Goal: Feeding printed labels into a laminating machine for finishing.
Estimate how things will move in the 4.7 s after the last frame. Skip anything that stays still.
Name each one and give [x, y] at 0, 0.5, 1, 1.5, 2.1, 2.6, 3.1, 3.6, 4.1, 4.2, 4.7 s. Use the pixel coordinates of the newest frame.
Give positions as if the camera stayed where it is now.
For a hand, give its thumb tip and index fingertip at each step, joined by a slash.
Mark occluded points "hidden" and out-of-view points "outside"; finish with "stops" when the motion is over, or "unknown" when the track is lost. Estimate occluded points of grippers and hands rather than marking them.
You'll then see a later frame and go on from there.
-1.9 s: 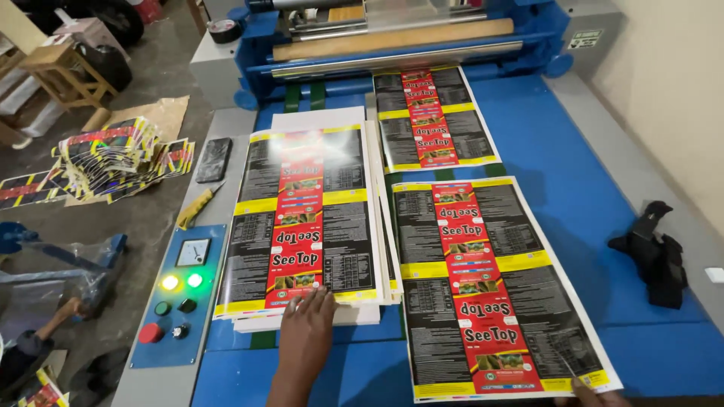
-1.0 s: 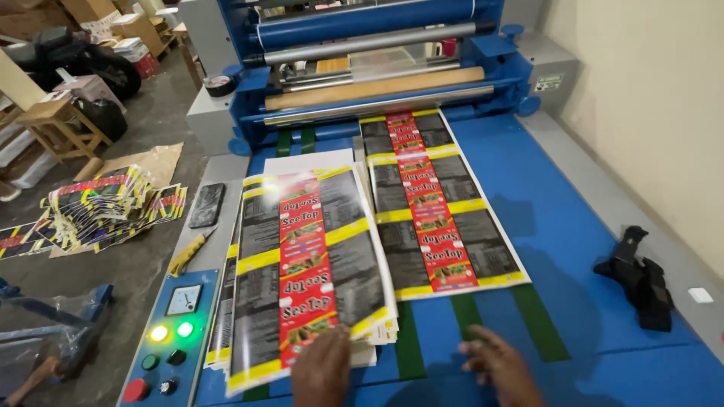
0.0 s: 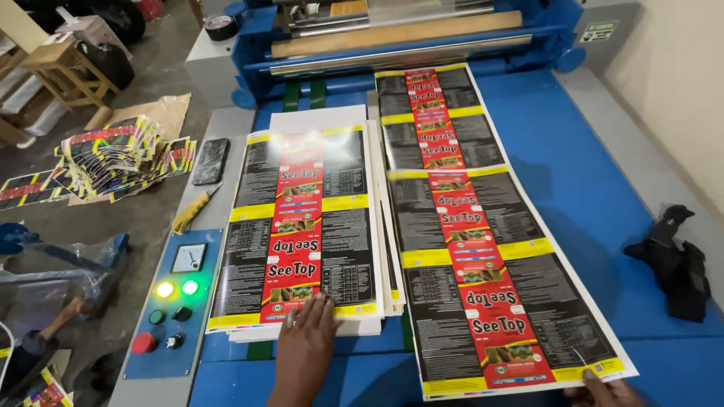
printed SeeTop label sheet: [481, 269] [468, 234] [429, 81] [429, 81] [429, 81] [429, 81] [429, 81] [429, 81] hidden hidden hidden
printed SeeTop label sheet: [297, 218] [301, 219] [322, 237] [409, 255] [481, 273] [464, 222] [445, 124] stops
printed SeeTop label sheet: hidden hidden [236, 261] [236, 261] [298, 217] [299, 217] [341, 247] [422, 257] [491, 274] [482, 273] [464, 218]
printed SeeTop label sheet: hidden hidden hidden hidden hidden hidden [242, 248] [242, 248] [299, 214] stops
left hand: [335, 323]/[327, 302] [324, 310]/[327, 300] [375, 321]/[376, 309] [373, 319]/[369, 300] [328, 316]/[329, 300] [326, 307]/[325, 298] [409, 336]/[409, 321] [350, 318]/[340, 294] [326, 315]/[324, 302] [321, 312]/[323, 301] [321, 307]/[321, 297]
right hand: [583, 375]/[578, 363] [548, 316]/[543, 312] [479, 324]/[474, 307] [517, 328]/[511, 328] [585, 377]/[582, 362] [547, 297]/[540, 295] [456, 342]/[451, 321] [540, 341]/[532, 342] [605, 382]/[603, 365] [597, 379]/[595, 362] [549, 292]/[541, 289]

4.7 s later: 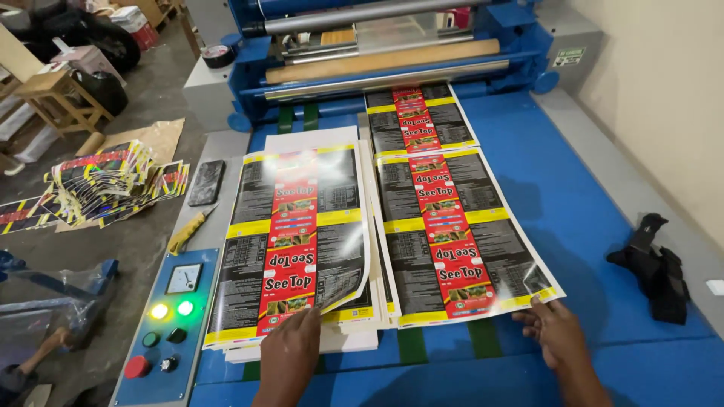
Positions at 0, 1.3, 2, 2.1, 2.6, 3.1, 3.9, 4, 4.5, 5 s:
printed SeeTop label sheet: [450, 231] [425, 125] [425, 125] [425, 125] [425, 125] [425, 125] hidden hidden hidden hidden
printed SeeTop label sheet: [293, 231] [475, 279] [453, 235] [453, 224] [416, 131] stops
printed SeeTop label sheet: hidden [294, 229] [296, 233] [296, 231] [351, 261] [432, 275] [455, 244] [452, 232] [420, 142] [420, 142]
printed SeeTop label sheet: hidden hidden hidden hidden [249, 250] [249, 250] [297, 232] [296, 232] [327, 252] [406, 271]
left hand: [315, 323]/[315, 313] [330, 337]/[319, 310] [310, 310]/[307, 307] [307, 313]/[301, 310] [407, 362]/[409, 350] [341, 340]/[330, 309] [314, 324]/[313, 327] [314, 323]/[314, 324] [381, 346]/[384, 331] [367, 339]/[360, 316]
right hand: [537, 302]/[530, 300] [596, 389]/[592, 369] [529, 306]/[522, 302] [526, 301]/[520, 293] [450, 356]/[439, 340] [548, 372]/[541, 368] [546, 324]/[539, 325] [537, 305]/[530, 305] [471, 342]/[465, 326] [520, 361]/[513, 359]

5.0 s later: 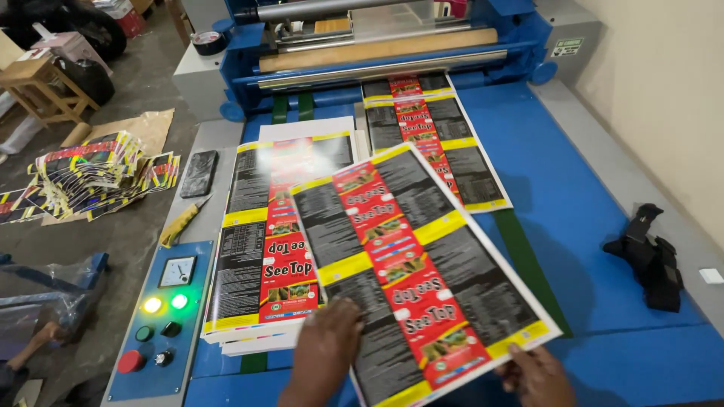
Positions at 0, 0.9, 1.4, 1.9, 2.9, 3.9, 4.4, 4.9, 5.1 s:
printed SeeTop label sheet: [404, 262] [457, 241] [452, 174] [452, 174] [452, 174] [452, 174] hidden hidden hidden
printed SeeTop label sheet: [277, 219] [292, 223] [293, 222] [342, 246] [456, 245] [425, 93] stops
printed SeeTop label sheet: hidden hidden hidden [241, 260] [297, 229] [380, 254] [469, 263] [459, 238] [457, 215]
printed SeeTop label sheet: hidden hidden hidden hidden hidden [284, 216] [284, 216] [308, 211] [304, 215]
left hand: [363, 331]/[356, 308] [312, 315]/[312, 314] [316, 317]/[316, 308] [395, 348]/[397, 330] [309, 322]/[309, 320] [405, 357]/[401, 332] [331, 334]/[315, 302] [310, 313]/[311, 308] [309, 313]/[309, 311]
right hand: [513, 350]/[506, 348] [540, 326]/[533, 324] [522, 315]/[525, 300] [432, 344]/[420, 328] [544, 327]/[536, 328] [477, 331]/[472, 331] [582, 367]/[575, 357] [537, 326]/[531, 326] [522, 288]/[516, 287]

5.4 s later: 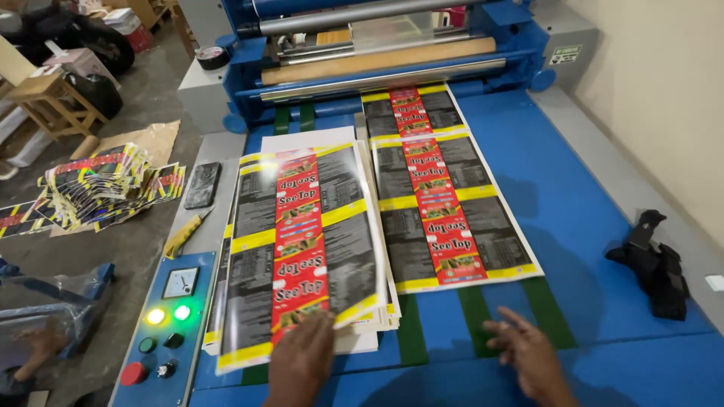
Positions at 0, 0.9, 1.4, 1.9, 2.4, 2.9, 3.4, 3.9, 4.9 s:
printed SeeTop label sheet: [300, 241] [461, 276] [462, 271] [421, 129] stops
printed SeeTop label sheet: hidden [289, 229] [290, 233] [294, 234] [364, 277] [466, 270] [463, 270] [427, 135] [427, 135]
printed SeeTop label sheet: hidden hidden hidden hidden [249, 239] [249, 239] [292, 232] [297, 240] [464, 276]
left hand: [330, 336]/[330, 318] [335, 350]/[315, 309] [306, 326]/[308, 323] [319, 332]/[318, 319] [415, 373]/[407, 353] [332, 341]/[316, 311] [311, 322]/[310, 322] [322, 336]/[321, 322] [332, 348]/[313, 308]
right hand: [503, 325]/[501, 310] [577, 377]/[570, 371] [556, 359]/[549, 359] [523, 319]/[523, 306] [470, 345]/[466, 342] [584, 369]/[580, 364] [561, 360]/[556, 358] [524, 320]/[522, 307] [587, 379]/[580, 370]

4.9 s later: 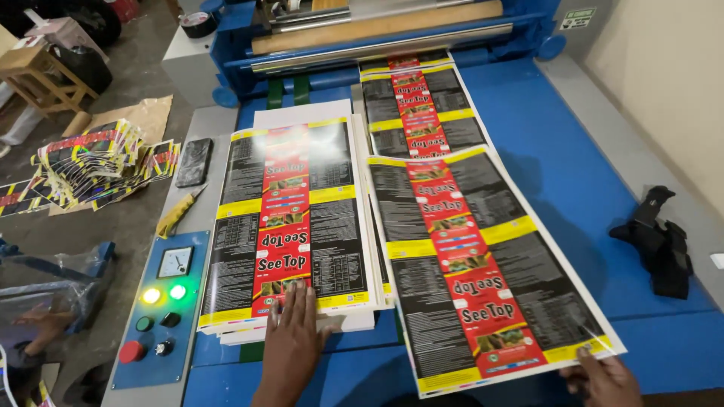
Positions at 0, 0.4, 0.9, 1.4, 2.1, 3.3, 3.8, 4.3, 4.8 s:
printed SeeTop label sheet: [462, 253] [470, 261] [446, 204] [415, 91] [415, 91] [415, 91] [415, 91] hidden hidden
printed SeeTop label sheet: [285, 208] [286, 210] [287, 209] [347, 247] [461, 248] [426, 105] stops
printed SeeTop label sheet: hidden hidden hidden [237, 231] [237, 231] [321, 235] [407, 245] [474, 256] [452, 214]
printed SeeTop label sheet: hidden hidden hidden hidden hidden [225, 258] [225, 258] [285, 212] [286, 215]
left hand: [329, 324]/[309, 286] [301, 304]/[303, 295] [298, 302]/[299, 288] [414, 355]/[412, 337] [334, 320]/[316, 290] [379, 336]/[379, 315] [353, 308]/[348, 290] [317, 313]/[313, 292] [310, 303]/[307, 304]
right hand: [581, 352]/[574, 344] [577, 359]/[573, 346] [530, 279]/[524, 273] [447, 337]/[437, 328] [573, 350]/[568, 336] [464, 324]/[456, 306] [517, 322]/[512, 324] [582, 351]/[578, 340] [534, 279]/[527, 281]

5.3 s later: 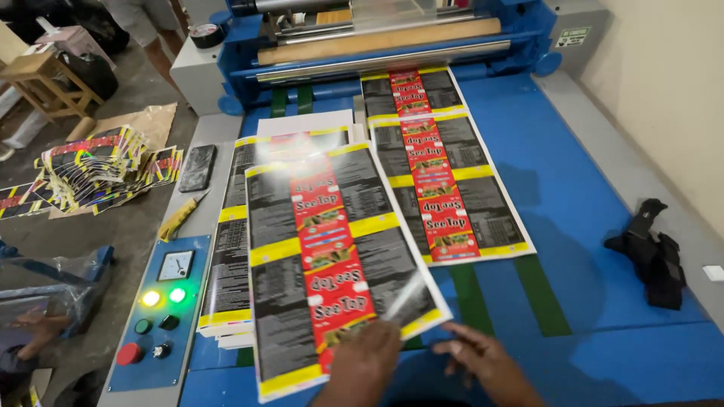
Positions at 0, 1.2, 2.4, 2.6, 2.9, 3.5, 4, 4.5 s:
printed SeeTop label sheet: [329, 251] [463, 261] [420, 136] stops
printed SeeTop label sheet: [231, 254] [285, 217] [395, 255] [439, 254] [476, 269] [449, 222] [437, 181] [437, 181]
printed SeeTop label sheet: hidden hidden [274, 215] [274, 215] [274, 215] [287, 216] [339, 245] [433, 250]
left hand: [395, 351]/[395, 336] [301, 309]/[299, 310] [356, 325]/[358, 310] [327, 320]/[310, 288] [320, 323]/[307, 299] [304, 304]/[303, 303] [401, 351]/[401, 338] [333, 313]/[320, 291]
right hand: [460, 341]/[449, 326] [565, 353]/[559, 349] [508, 330]/[504, 330] [552, 342]/[546, 341] [586, 370]/[579, 357] [527, 299]/[521, 297] [450, 338]/[440, 320] [544, 341]/[541, 341]

